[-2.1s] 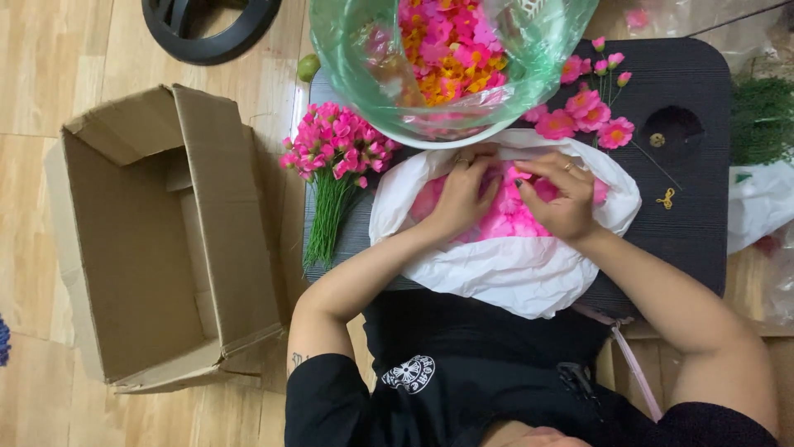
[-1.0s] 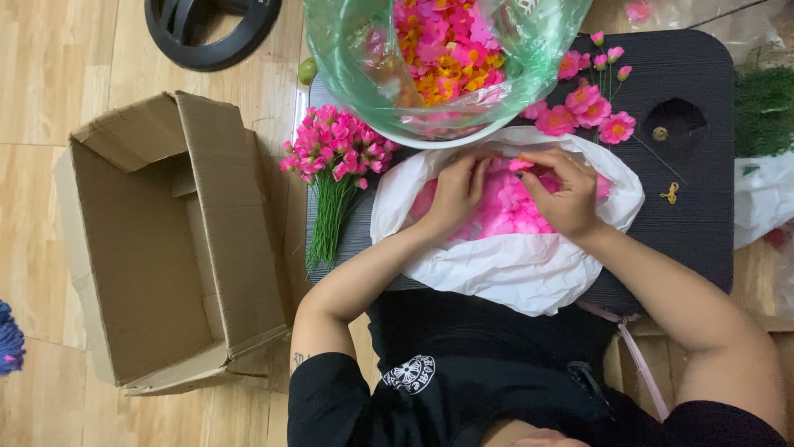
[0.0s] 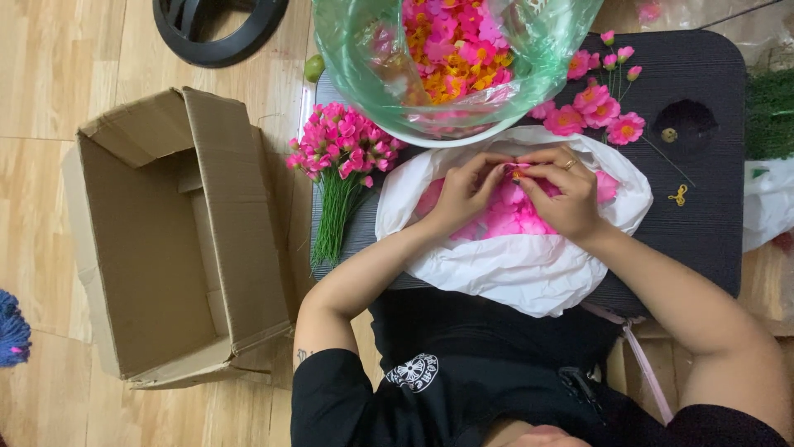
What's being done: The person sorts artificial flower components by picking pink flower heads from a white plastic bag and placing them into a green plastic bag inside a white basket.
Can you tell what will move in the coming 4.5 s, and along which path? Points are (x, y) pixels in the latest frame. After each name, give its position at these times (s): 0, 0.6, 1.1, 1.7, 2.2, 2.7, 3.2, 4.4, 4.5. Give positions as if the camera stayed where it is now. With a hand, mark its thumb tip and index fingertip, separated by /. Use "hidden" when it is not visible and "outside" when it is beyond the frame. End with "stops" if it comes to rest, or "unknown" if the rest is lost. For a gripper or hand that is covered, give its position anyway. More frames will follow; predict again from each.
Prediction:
pink artificial flower head: (519, 170) (542, 158) (538, 158) (532, 163) (530, 168) (533, 166) (508, 208) (514, 186) (513, 186)
left hand: (503, 167)/(515, 159) (509, 209)/(526, 172) (500, 171)/(512, 161) (496, 170)/(502, 152) (492, 164)/(486, 155) (489, 186)/(512, 159) (507, 179)/(518, 168) (498, 176)/(506, 172) (502, 178)/(507, 175)
right hand: (517, 174)/(519, 173) (541, 162)/(539, 147) (542, 159)/(542, 151) (536, 164)/(538, 156) (536, 168)/(535, 162) (539, 164)/(540, 158) (518, 204)/(514, 204) (521, 184)/(519, 184) (520, 186)/(517, 185)

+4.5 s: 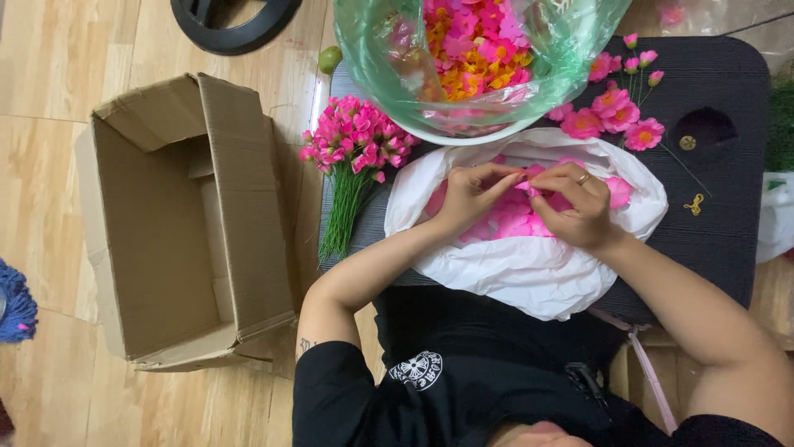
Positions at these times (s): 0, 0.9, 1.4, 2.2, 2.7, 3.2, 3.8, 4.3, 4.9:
pink artificial flower head: (526, 186) (532, 185) (538, 182) (532, 185) (623, 117) (663, 88) (642, 99) stops
left hand: (514, 179)/(520, 175) (522, 182)/(532, 172) (522, 186)/(535, 179) (518, 173)/(521, 161) (521, 176)/(523, 170) (522, 179)/(524, 171) (511, 192)/(526, 172) (518, 201)/(523, 188) (514, 185)/(537, 172)
right hand: (533, 187)/(530, 185) (533, 183)/(536, 183) (537, 183)/(547, 180) (525, 190)/(527, 179) (619, 141)/(627, 111) (657, 105)/(668, 83) (537, 203)/(539, 192) (567, 166)/(562, 155) (551, 176)/(556, 159)

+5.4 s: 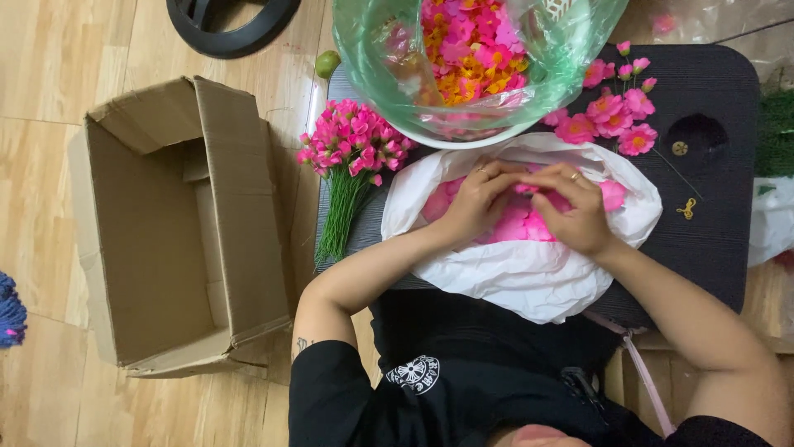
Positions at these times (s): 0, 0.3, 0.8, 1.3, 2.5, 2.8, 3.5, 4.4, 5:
left hand: (510, 186)/(530, 179) (508, 185)/(527, 177) (517, 183)/(528, 178) (517, 177)/(528, 170) (517, 183)/(531, 175) (519, 184)/(530, 177) (522, 195)/(530, 183) (533, 203)/(528, 182) (522, 191)/(521, 188)
right hand: (527, 193)/(522, 182) (539, 191)/(535, 182) (525, 195)/(527, 192) (529, 190)/(530, 188) (533, 186)/(534, 186) (534, 186)/(542, 161) (537, 185)/(527, 171) (537, 192)/(529, 185) (522, 199)/(524, 186)

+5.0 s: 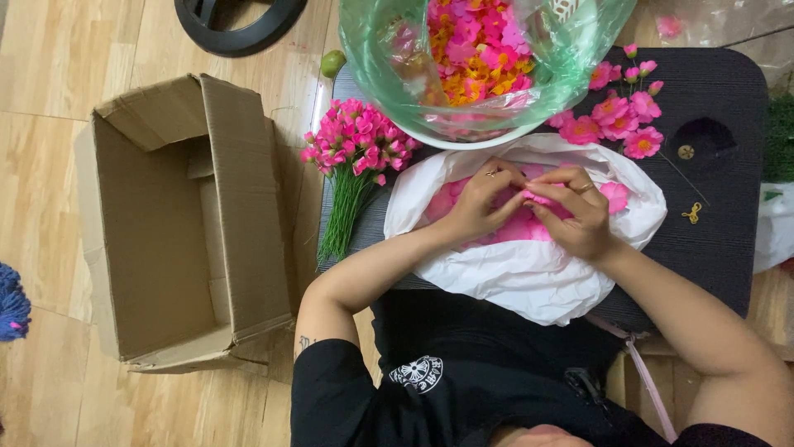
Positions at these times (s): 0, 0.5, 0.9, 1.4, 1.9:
pink artificial flower head: (536, 197) (580, 177) (568, 177) (535, 206) (530, 196)
left hand: (525, 192)/(525, 189) (521, 184)/(523, 172) (523, 196)/(531, 179) (516, 175)/(526, 171) (524, 181)/(534, 176)
right hand: (526, 200)/(528, 187) (575, 183)/(582, 171) (556, 179)/(567, 162) (532, 211)/(528, 198) (532, 199)/(526, 189)

